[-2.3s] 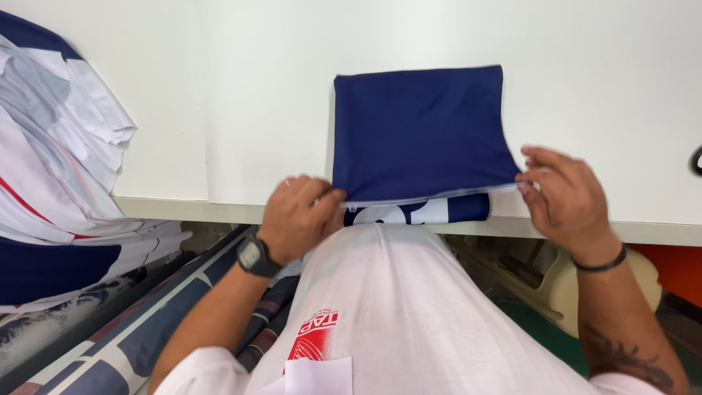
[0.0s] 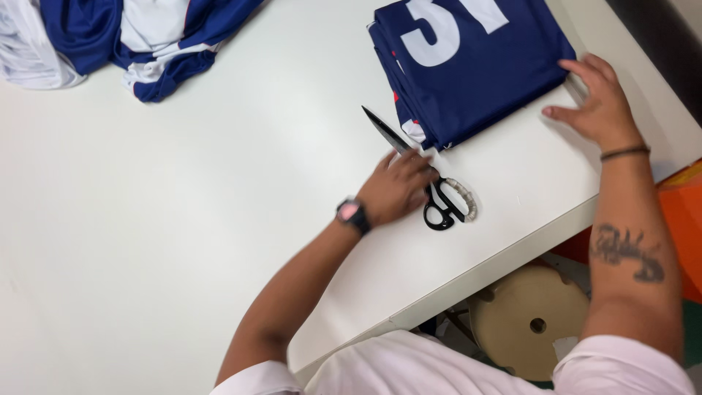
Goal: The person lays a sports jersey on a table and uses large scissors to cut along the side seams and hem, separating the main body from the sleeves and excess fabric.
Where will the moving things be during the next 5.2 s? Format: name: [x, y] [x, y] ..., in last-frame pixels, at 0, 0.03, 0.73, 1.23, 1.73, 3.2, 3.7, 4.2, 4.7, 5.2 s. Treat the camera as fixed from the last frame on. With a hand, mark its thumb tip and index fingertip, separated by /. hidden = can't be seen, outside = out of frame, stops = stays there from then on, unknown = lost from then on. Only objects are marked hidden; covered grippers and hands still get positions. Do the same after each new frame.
navy, white and red Gonzaga 20 jersey fabric: outside outside outside outside outside [17, 391] [221, 221] [187, 276] [153, 263] [1, 320]
left hand: [423, 199]/[436, 173] [415, 207]/[426, 184] [231, 307]/[216, 297] [135, 388]/outside outside [36, 327]/[38, 328] outside [21, 340]/outside [131, 238]/[79, 233] [157, 293]/[140, 289]
right hand: [542, 109]/[560, 67] [545, 107]/[569, 66] [440, 111]/[463, 87] [322, 197]/[321, 165] [313, 245]/[313, 211] [289, 84]/[275, 87] unknown

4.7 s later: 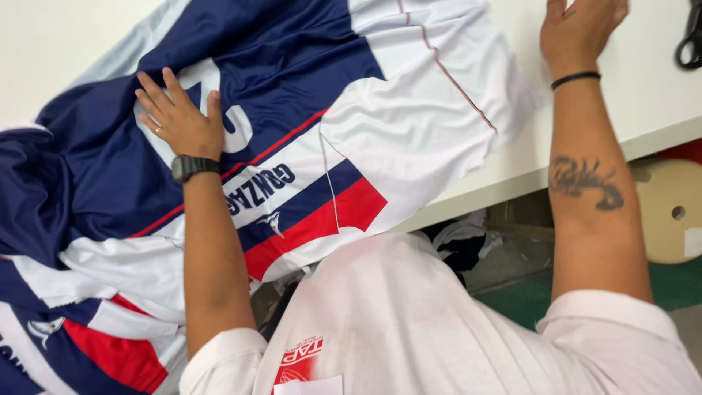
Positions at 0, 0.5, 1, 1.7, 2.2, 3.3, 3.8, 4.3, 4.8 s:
navy, white and red Gonzaga 20 jersey fabric: [263, 126] [207, 119] outside outside [145, 17] outside outside outside [139, 384]
large black scissors: [692, 33] [692, 33] [692, 33] [692, 33] [692, 33] outside [564, 115] [490, 320] [473, 310]
left hand: [219, 93]/[164, 68] [249, 162]/[227, 153] outside outside [315, 199]/[277, 169] [322, 242]/[288, 224] [382, 241]/[356, 221] [385, 236]/[367, 223] [400, 235]/[390, 228]
right hand: [545, 6]/outside [517, 157]/[533, 162] [395, 136]/[395, 87] [435, 25]/outside [441, 20]/outside [594, 50]/[627, 37] [577, 131]/[582, 137] [543, 333]/[528, 337] [519, 302]/[514, 310]

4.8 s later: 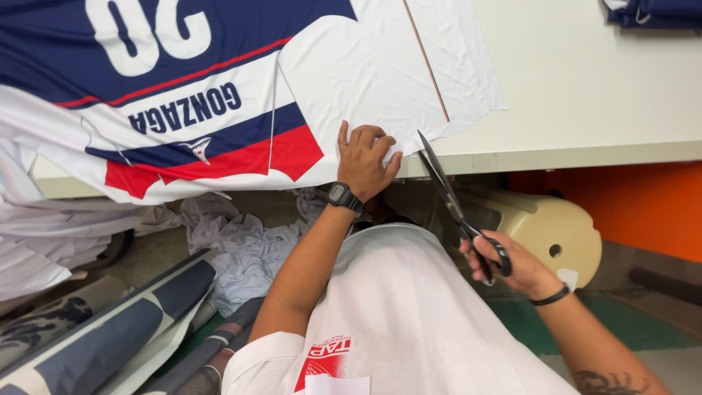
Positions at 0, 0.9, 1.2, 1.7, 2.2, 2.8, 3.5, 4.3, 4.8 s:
navy, white and red Gonzaga 20 jersey fabric: [214, 66] [195, 77] [191, 76] [183, 68] [185, 60] [191, 53] [205, 60] stops
large black scissors: [458, 216] [433, 180] [430, 176] [426, 146] [420, 125] [414, 103] [399, 95] stops
left hand: [398, 154]/[393, 144] [402, 157]/[393, 152] [402, 155]/[393, 152] [402, 153]/[393, 148] [402, 151]/[393, 146] [400, 154]/[393, 149] [341, 97]/[307, 60] [350, 97]/[315, 62] [348, 93]/[311, 57]
right hand: [479, 238]/[467, 251] [442, 198]/[436, 216] [429, 196]/[436, 213] [418, 162]/[427, 182] [414, 137]/[425, 159] [410, 114]/[418, 139] [391, 107]/[397, 135] [394, 107]/[402, 134] [386, 108]/[396, 132]

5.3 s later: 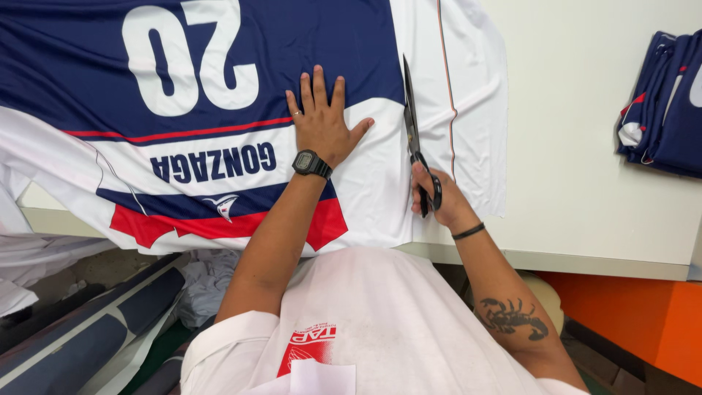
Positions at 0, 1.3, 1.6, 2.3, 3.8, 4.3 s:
navy, white and red Gonzaga 20 jersey fabric: [230, 104] [230, 104] [230, 104] [230, 104] [234, 92] [219, 72]
large black scissors: [415, 145] [409, 114] [407, 110] [404, 85] [465, 147] outside
right hand: [418, 162]/[416, 187] [412, 127]/[408, 155] [409, 126]/[409, 152] [406, 96]/[404, 127] [455, 191]/[492, 169] outside

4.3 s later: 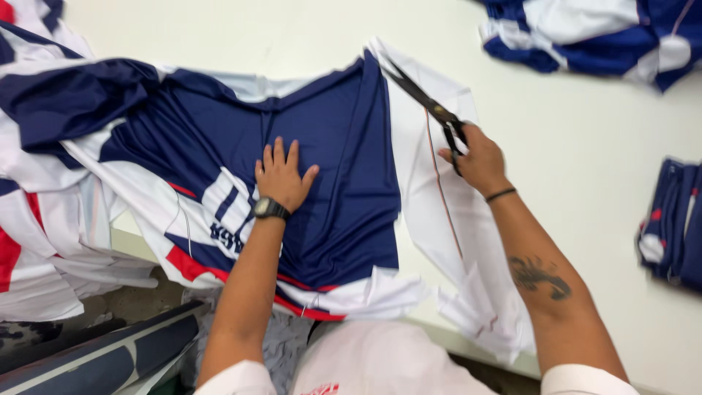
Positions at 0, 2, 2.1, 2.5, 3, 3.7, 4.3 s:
navy, white and red Gonzaga 20 jersey fabric: [291, 192] [313, 158] [304, 163] [269, 185] stops
large black scissors: [439, 112] [494, 267] [479, 273] [416, 302] [402, 235] [401, 206] [401, 208]
right hand: [439, 150]/[461, 126] [454, 291]/[483, 292] [442, 306]/[463, 298] [416, 332]/[412, 339] [405, 256]/[401, 275] [402, 229]/[398, 248] [401, 228]/[401, 247]

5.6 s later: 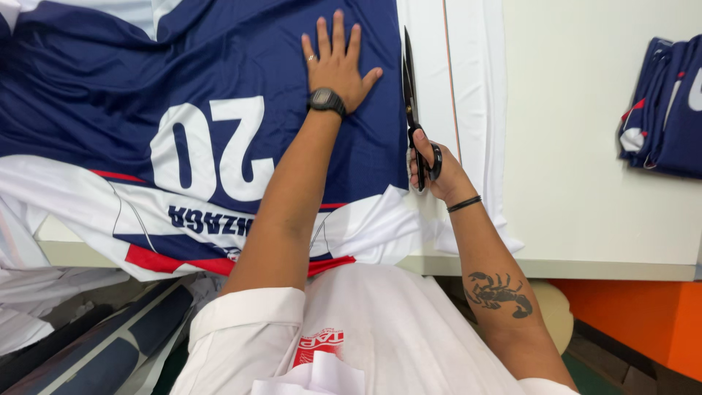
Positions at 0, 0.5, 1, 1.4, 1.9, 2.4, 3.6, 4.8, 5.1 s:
large black scissors: [411, 112] [411, 95] [410, 96] [409, 80] [407, 65] [406, 34] [403, 3] outside outside
left hand: [384, 66]/[358, 19] [378, 68]/[352, 23] [378, 64]/[350, 18] [377, 63]/[351, 15] [378, 63]/[352, 15] [379, 62]/[353, 12] [376, 56]/[348, 4] outside outside
right hand: [417, 130]/[413, 157] [419, 112]/[413, 142] [414, 117]/[415, 143] [415, 100]/[411, 130] [412, 79]/[411, 112] [416, 43]/[413, 84] [404, 13]/[411, 50] outside/[407, 19] outside/[404, 1]

